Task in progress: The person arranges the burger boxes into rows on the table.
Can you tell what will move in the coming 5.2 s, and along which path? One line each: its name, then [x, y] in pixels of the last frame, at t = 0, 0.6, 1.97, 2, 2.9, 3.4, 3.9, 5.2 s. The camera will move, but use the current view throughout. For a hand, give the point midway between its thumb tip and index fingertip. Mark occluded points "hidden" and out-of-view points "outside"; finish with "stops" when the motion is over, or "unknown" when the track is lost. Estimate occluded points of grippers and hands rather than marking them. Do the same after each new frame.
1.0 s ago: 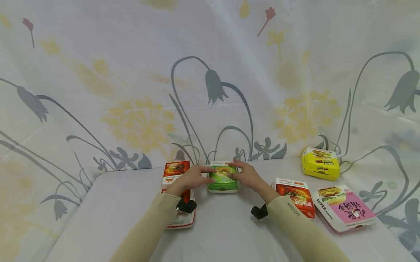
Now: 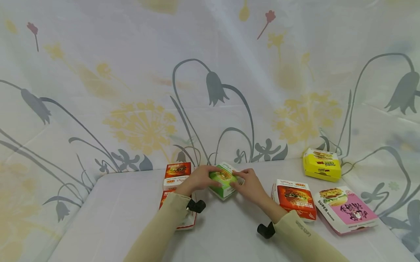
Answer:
left hand: [224, 178] [224, 181] [215, 176] [215, 176] [223, 182] [222, 181] [220, 179] [221, 178]

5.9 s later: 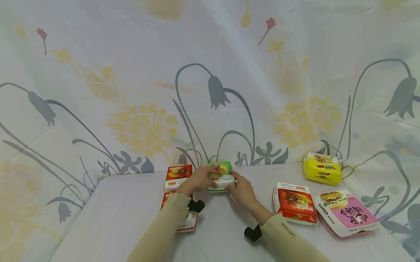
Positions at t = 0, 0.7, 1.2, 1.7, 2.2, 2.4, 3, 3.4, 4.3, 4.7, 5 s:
red burger box: [295, 203] [295, 203] [295, 203] [295, 203] [295, 202] [295, 202] [291, 204] [283, 205] [253, 211] [242, 212] [234, 213]
right hand: [229, 178] [235, 173] [250, 169] [281, 175] [294, 188] [293, 190] [290, 191] [282, 193] [252, 199] [242, 199] [234, 201]

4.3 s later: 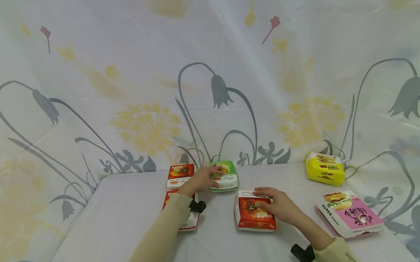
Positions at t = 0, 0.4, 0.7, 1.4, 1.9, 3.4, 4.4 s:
red burger box: [255, 210] [244, 212] [237, 212] [234, 213] stops
left hand: [224, 179] [224, 179] [225, 179] [221, 178] [219, 187] [221, 209] [228, 208]
right hand: [255, 198] [244, 199] [236, 200] [233, 199] [234, 199] [243, 200] [244, 205]

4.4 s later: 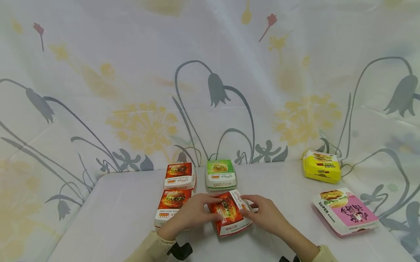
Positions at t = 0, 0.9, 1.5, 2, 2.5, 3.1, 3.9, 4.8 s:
left hand: [225, 207] [226, 208] [225, 209] [226, 214] stops
right hand: [241, 204] [234, 197] [237, 199] [238, 201] [237, 204] [236, 212] [234, 220] [233, 215]

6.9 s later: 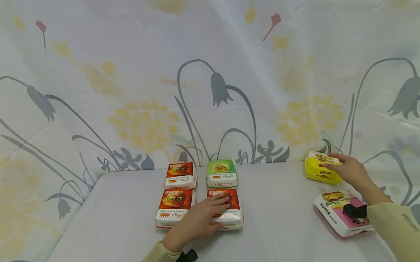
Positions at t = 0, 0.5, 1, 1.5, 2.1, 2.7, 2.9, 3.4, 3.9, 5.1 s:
yellow burger box: [324, 167] [324, 168] hidden hidden [288, 178] [272, 179] [269, 178] stops

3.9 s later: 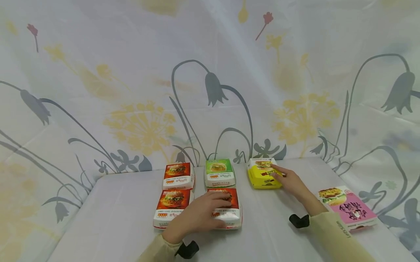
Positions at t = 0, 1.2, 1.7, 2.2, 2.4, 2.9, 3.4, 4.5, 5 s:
left hand: [232, 213] [258, 171] [260, 174] [260, 174] [260, 172] [264, 169] [263, 169] [262, 167] [264, 172]

